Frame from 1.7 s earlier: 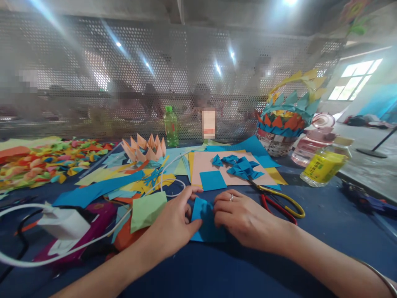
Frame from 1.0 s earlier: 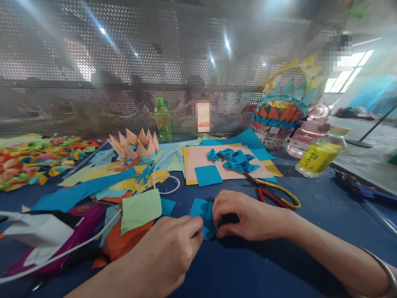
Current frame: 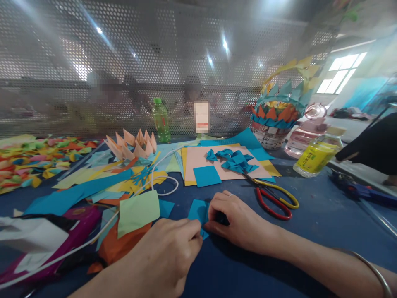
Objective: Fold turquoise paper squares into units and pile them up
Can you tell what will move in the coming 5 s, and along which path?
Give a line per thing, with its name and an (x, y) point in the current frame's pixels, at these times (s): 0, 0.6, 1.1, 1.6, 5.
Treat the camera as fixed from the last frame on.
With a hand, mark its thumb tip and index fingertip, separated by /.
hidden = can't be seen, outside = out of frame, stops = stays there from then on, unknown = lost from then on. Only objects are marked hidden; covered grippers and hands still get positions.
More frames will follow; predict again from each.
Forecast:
turquoise origami paper: (202, 218) (203, 216) (202, 222) (205, 225) (201, 220)
left hand: (175, 256)/(191, 263) (185, 251)/(200, 254) (176, 231)/(207, 227) (200, 228)/(203, 240) (187, 263)/(209, 245)
right hand: (207, 225)/(214, 224) (209, 223)/(213, 217) (217, 220)/(214, 216) (210, 232)/(215, 224) (203, 227)/(211, 223)

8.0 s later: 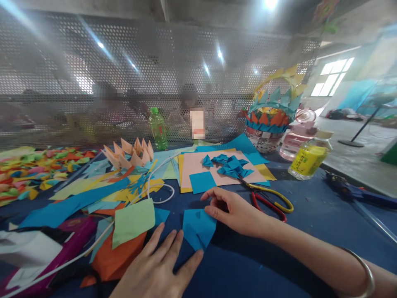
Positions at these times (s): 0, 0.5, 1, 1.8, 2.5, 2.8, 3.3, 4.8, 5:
turquoise origami paper: (199, 228) (201, 229) (204, 235) (203, 238) (203, 241) (201, 242) (200, 237) stops
right hand: (208, 209)/(204, 202) (210, 214)/(204, 204) (207, 227)/(209, 225) (210, 243)/(212, 242) (210, 251)/(209, 237) (211, 250)/(209, 232) (207, 252)/(199, 250) (219, 234)/(201, 244) (214, 216)/(198, 216)

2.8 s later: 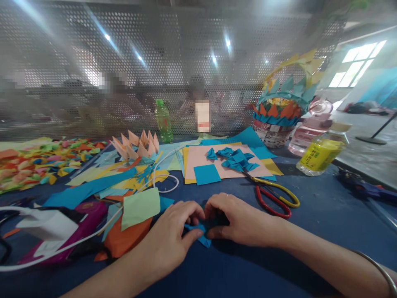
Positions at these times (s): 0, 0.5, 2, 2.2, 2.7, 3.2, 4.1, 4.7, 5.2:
turquoise origami paper: (203, 229) (202, 225) (199, 224) (200, 223) (200, 222) (204, 215) (200, 217) (201, 217) (205, 217)
left hand: (195, 231)/(202, 226) (197, 227)/(196, 237) (178, 273)/(211, 242) (174, 271)/(212, 243) (182, 274)/(211, 246) (176, 270)/(210, 241) (187, 216)/(193, 229) (195, 223)/(194, 230) (199, 219)/(195, 227)
right hand: (212, 238)/(211, 221) (209, 239)/(201, 237) (221, 224)/(203, 232) (216, 207)/(200, 205) (213, 204)/(201, 191) (221, 208)/(208, 206) (213, 226)/(212, 226) (221, 222)/(210, 229) (228, 219)/(216, 234)

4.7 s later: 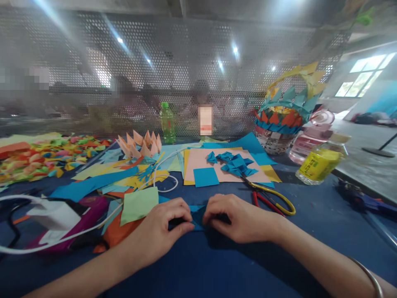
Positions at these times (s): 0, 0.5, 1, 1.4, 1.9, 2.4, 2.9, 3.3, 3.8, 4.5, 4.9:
left hand: (190, 223)/(189, 229) (195, 220)/(191, 227) (194, 220)/(191, 226) (181, 231)/(199, 233) (176, 244)/(201, 233) (173, 249)/(204, 238) (173, 251)/(204, 241) (174, 253)/(203, 238) (176, 253)/(207, 234) (179, 255)/(210, 234) (180, 255)/(209, 235)
right hand: (216, 224)/(205, 230) (223, 222)/(210, 235) (222, 220)/(203, 230) (225, 225)/(207, 240) (218, 210)/(204, 213) (214, 238)/(209, 228) (205, 224)/(211, 221) (207, 226)/(213, 221) stops

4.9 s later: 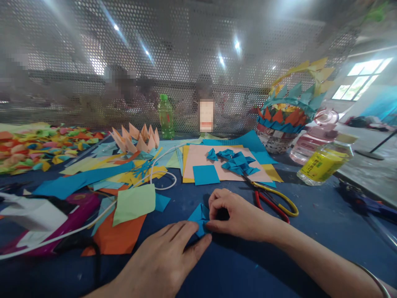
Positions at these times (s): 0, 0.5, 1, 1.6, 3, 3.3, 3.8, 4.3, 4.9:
turquoise origami paper: (200, 220) (202, 220) (202, 220) (202, 221) (202, 226) (201, 212) stops
left hand: (178, 259)/(209, 237) (177, 263)/(209, 240) (176, 262)/(208, 241) (184, 262)/(208, 244) (183, 245)/(202, 236) (181, 228)/(204, 226) (189, 232)/(205, 236) (181, 234)/(202, 234) (183, 234)/(201, 235)
right hand: (207, 228)/(215, 225) (210, 227)/(213, 211) (212, 230)/(212, 205) (218, 224)/(214, 203) (222, 209)/(199, 212) (212, 209)/(210, 211) (213, 220)/(205, 221) (209, 220)/(202, 224) (213, 219)/(205, 226)

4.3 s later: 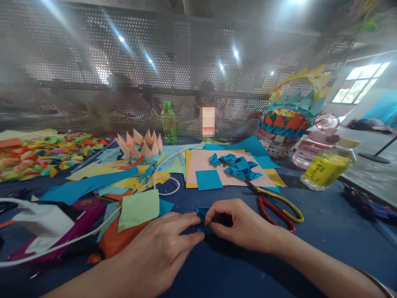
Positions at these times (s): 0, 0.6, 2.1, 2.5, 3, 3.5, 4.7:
left hand: (186, 239)/(206, 240) (188, 240)/(206, 241) (182, 248)/(206, 238) (182, 255)/(201, 238) (185, 248)/(206, 237) (179, 247)/(202, 237) (177, 241)/(204, 236)
right hand: (214, 226)/(207, 229) (218, 224)/(210, 232) (227, 228)/(213, 240) (228, 227)/(219, 240) (228, 226)/(219, 239) (231, 215)/(206, 217) (215, 222)/(209, 231)

